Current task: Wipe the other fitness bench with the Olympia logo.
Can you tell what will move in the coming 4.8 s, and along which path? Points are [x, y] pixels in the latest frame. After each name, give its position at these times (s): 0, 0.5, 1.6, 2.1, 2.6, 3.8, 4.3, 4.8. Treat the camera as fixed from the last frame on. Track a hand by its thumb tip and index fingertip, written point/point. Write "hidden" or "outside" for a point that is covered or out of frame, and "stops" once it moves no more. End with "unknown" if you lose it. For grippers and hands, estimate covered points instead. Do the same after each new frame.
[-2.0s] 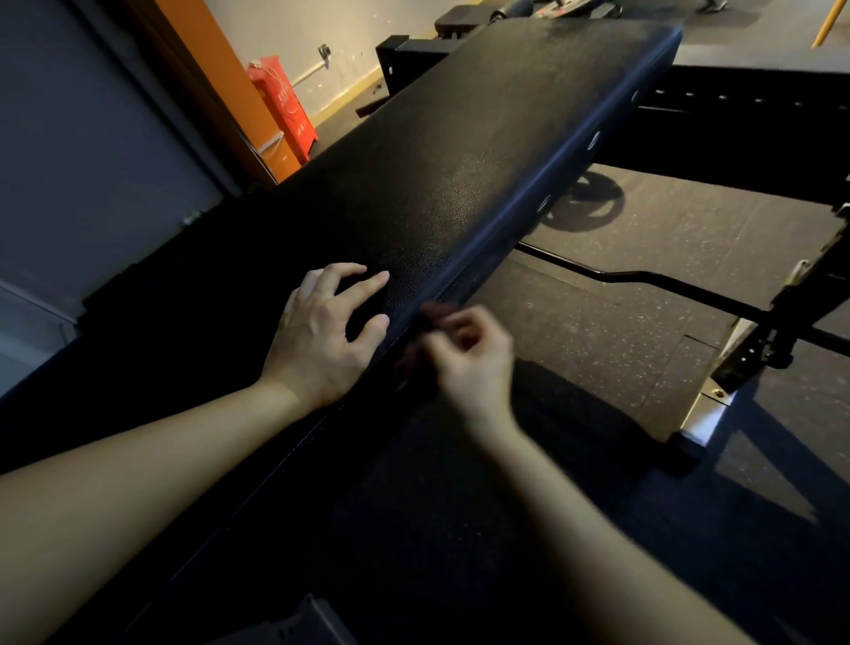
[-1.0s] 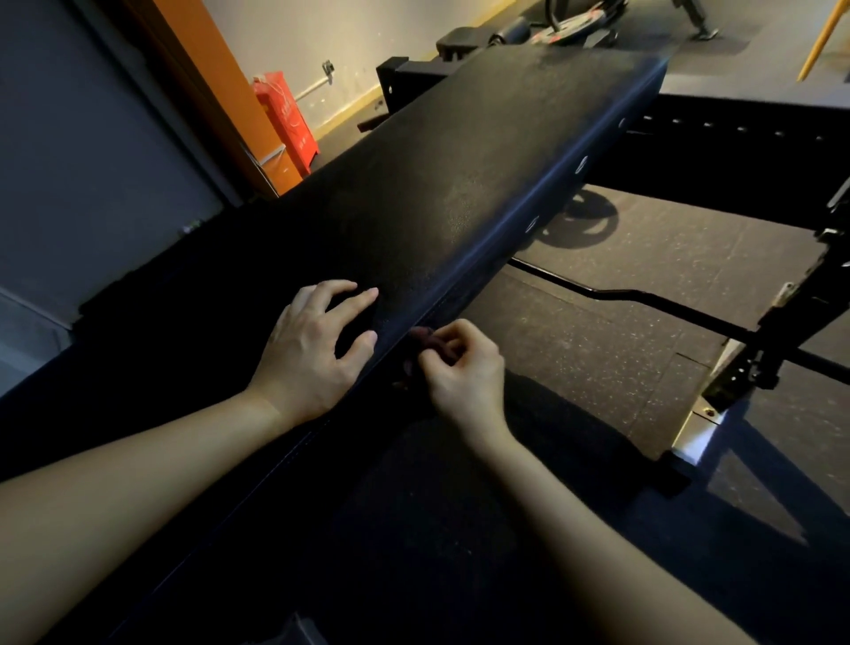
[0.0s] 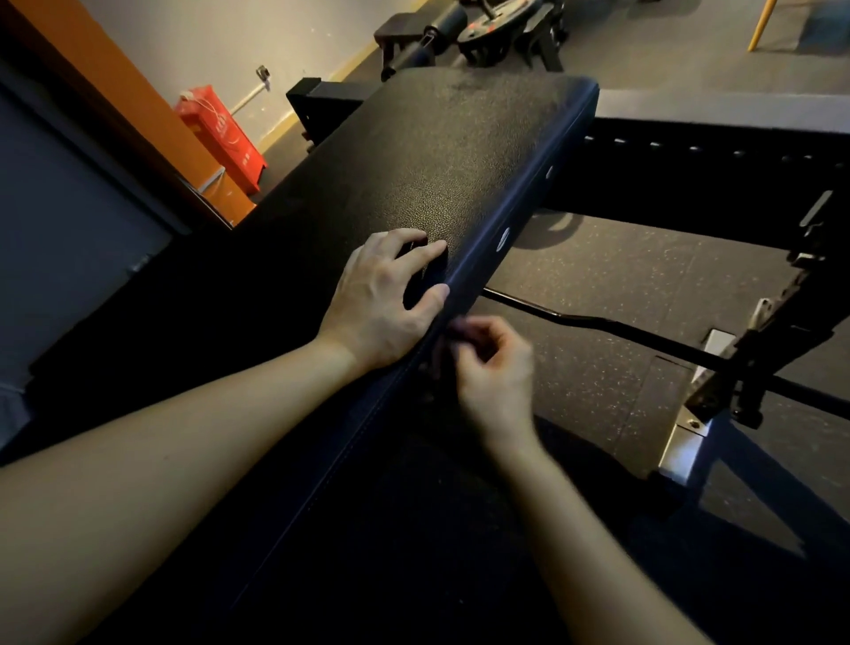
dark red cleaning cloth: [449, 348] [430, 386] [490, 286] [471, 311] [480, 295] [563, 178] [540, 208] [511, 250]
left hand: [442, 285]/[438, 247] [442, 282]/[440, 245] [442, 284]/[441, 245] [442, 285]/[440, 246] [442, 286]/[441, 245] [491, 237]/[476, 195] stops
right hand: [456, 343]/[454, 325] [438, 364]/[432, 350] [503, 265]/[497, 252] [484, 295]/[476, 286] [492, 281]/[482, 271] [580, 155]/[572, 153] [553, 188]/[547, 181] [523, 234]/[516, 225]

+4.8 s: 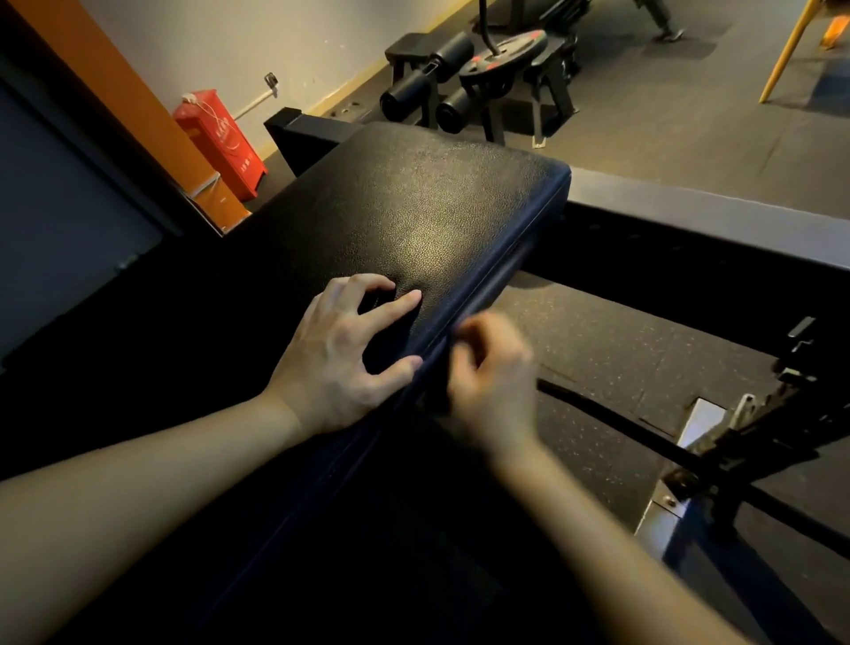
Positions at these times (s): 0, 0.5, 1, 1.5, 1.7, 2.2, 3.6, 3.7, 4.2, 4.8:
dark red cleaning cloth: [446, 366] [399, 431] [376, 459] [380, 466] [295, 563] [327, 515] [328, 511] [310, 536] [307, 545] [429, 497]
left hand: [418, 355]/[414, 295] [413, 347]/[412, 296] [409, 338]/[414, 293] [391, 359]/[393, 301] [280, 474]/[295, 403] [250, 504]/[273, 438] [243, 503]/[274, 438] [245, 501]/[275, 438] [247, 499]/[276, 438] [242, 518]/[271, 441]
right hand: [462, 348]/[454, 337] [400, 423]/[392, 409] [370, 471]/[361, 455] [394, 430]/[391, 416] [293, 550]/[288, 533] [332, 508]/[320, 495] [324, 520]/[328, 516] [294, 557]/[307, 542] [307, 546]/[297, 562] [451, 492]/[449, 472]

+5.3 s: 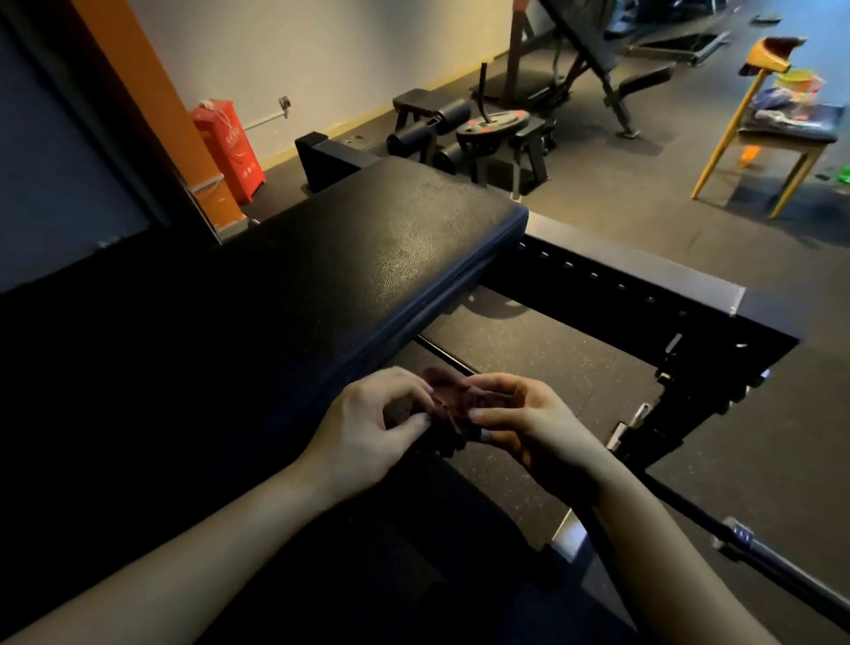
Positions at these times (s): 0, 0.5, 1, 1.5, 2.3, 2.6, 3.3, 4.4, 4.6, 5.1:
dark red cleaning cloth: [449, 406] [466, 406] [435, 410] [442, 415] [481, 406] [455, 387] [469, 410] [480, 378] [473, 390] [420, 368]
left hand: [428, 416]/[435, 408] [478, 418]/[464, 404] [402, 366]/[419, 378] [422, 384]/[402, 374] [446, 372]/[441, 371] [446, 345]/[438, 346] [443, 402]/[432, 389] [456, 372]/[445, 384] [461, 376]/[454, 368] [350, 352]/[356, 344]
right hand: [470, 420]/[460, 389] [492, 398]/[482, 389] [480, 401]/[471, 396] [468, 402]/[455, 386] [506, 392]/[488, 390] [479, 391]/[480, 403] [495, 391]/[485, 377] [507, 363]/[517, 361] [482, 372]/[491, 373] [430, 350]/[435, 341]

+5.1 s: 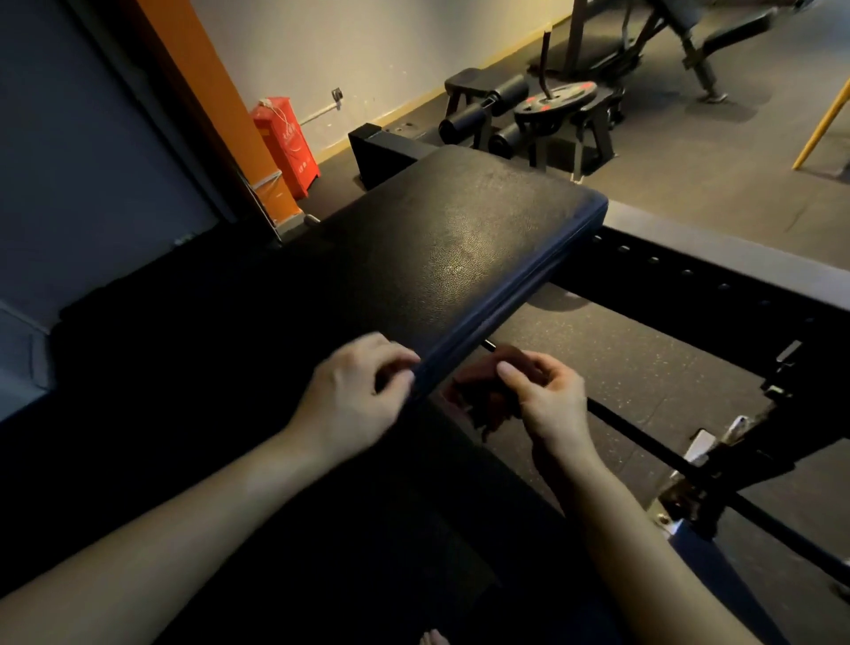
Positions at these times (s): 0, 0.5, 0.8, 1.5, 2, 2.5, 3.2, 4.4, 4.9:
dark red cleaning cloth: [486, 386] [416, 411] [423, 402] [439, 381] [499, 320] [538, 293] [518, 305] [533, 301] [583, 252]
left hand: [411, 371]/[418, 360] [399, 351]/[396, 322] [399, 351]/[394, 324] [398, 351]/[394, 325] [398, 351]/[394, 325] [441, 320]/[431, 300] [513, 260]/[510, 241] stops
right hand: [497, 365]/[504, 355] [415, 400]/[422, 388] [425, 389]/[433, 384] [441, 373]/[449, 366] [507, 317]/[508, 307] [544, 290]/[545, 283] [523, 309]/[524, 295] [536, 293]/[536, 279] [597, 248]/[608, 234]

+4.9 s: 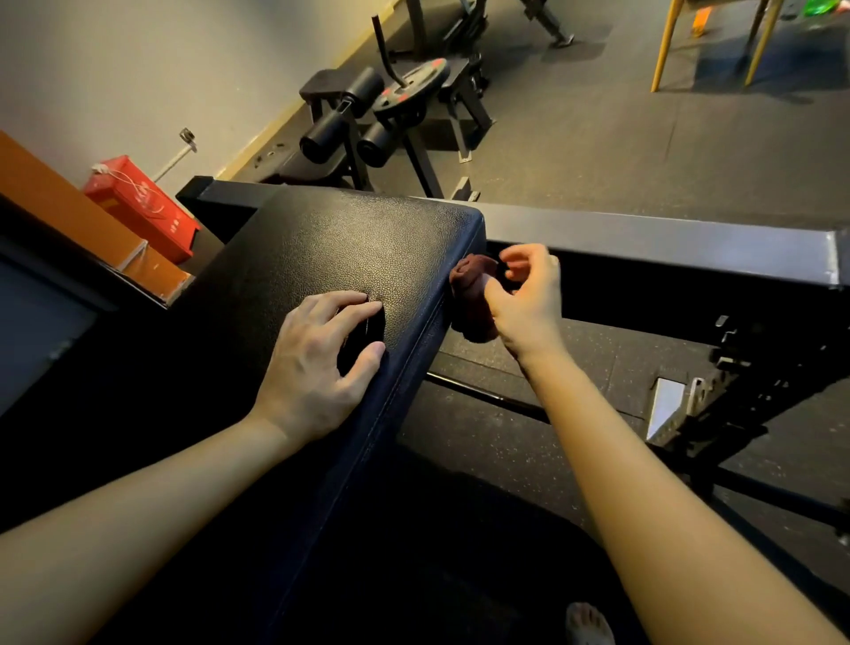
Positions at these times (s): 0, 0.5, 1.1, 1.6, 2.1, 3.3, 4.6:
dark red cleaning cloth: [473, 293] [448, 321] [429, 375] [440, 374] [407, 450] [434, 434] [407, 518]
left hand: [379, 343]/[377, 309] [380, 342]/[378, 308] [381, 344]/[379, 310] [381, 343]/[377, 310] [381, 344]/[375, 311] [265, 519]/[272, 465] [274, 525]/[275, 470]
right hand: [487, 283]/[494, 263] [435, 328]/[442, 317] [432, 385]/[426, 368] [454, 369]/[448, 346] [418, 462]/[408, 439] [420, 429]/[435, 412] [403, 512]/[409, 498]

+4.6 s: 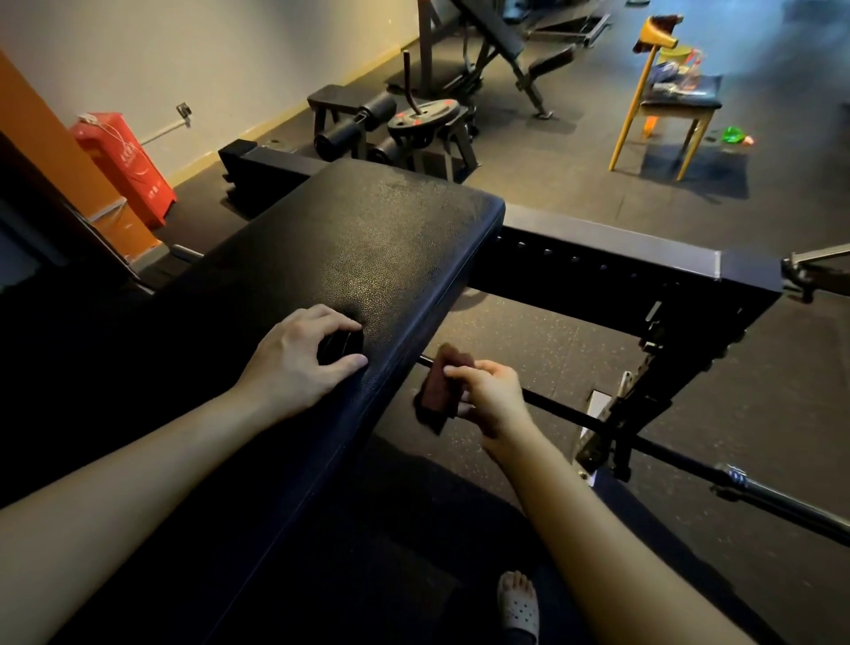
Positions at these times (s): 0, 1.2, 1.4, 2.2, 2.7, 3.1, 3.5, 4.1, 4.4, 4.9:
dark red cleaning cloth: [444, 383] [457, 296] [508, 236] [517, 208] [480, 191] [416, 169] [435, 177] [379, 160] [455, 174] [510, 189]
left hand: [368, 354]/[362, 329] [426, 272]/[416, 258] [458, 246]/[444, 234] [469, 187]/[416, 180] [466, 173]/[412, 177] [443, 182]/[412, 182] [440, 182]/[412, 181] [438, 183]/[412, 181] [440, 182]/[411, 181] [468, 202]/[445, 194]
right hand: [442, 376]/[445, 371] [465, 285]/[465, 282] [506, 228]/[508, 224] [521, 203]/[517, 205] [484, 185]/[483, 189] [408, 174]/[420, 173] [439, 183]/[437, 177] [380, 170]/[383, 158] [463, 187]/[463, 176] [517, 200]/[518, 191]

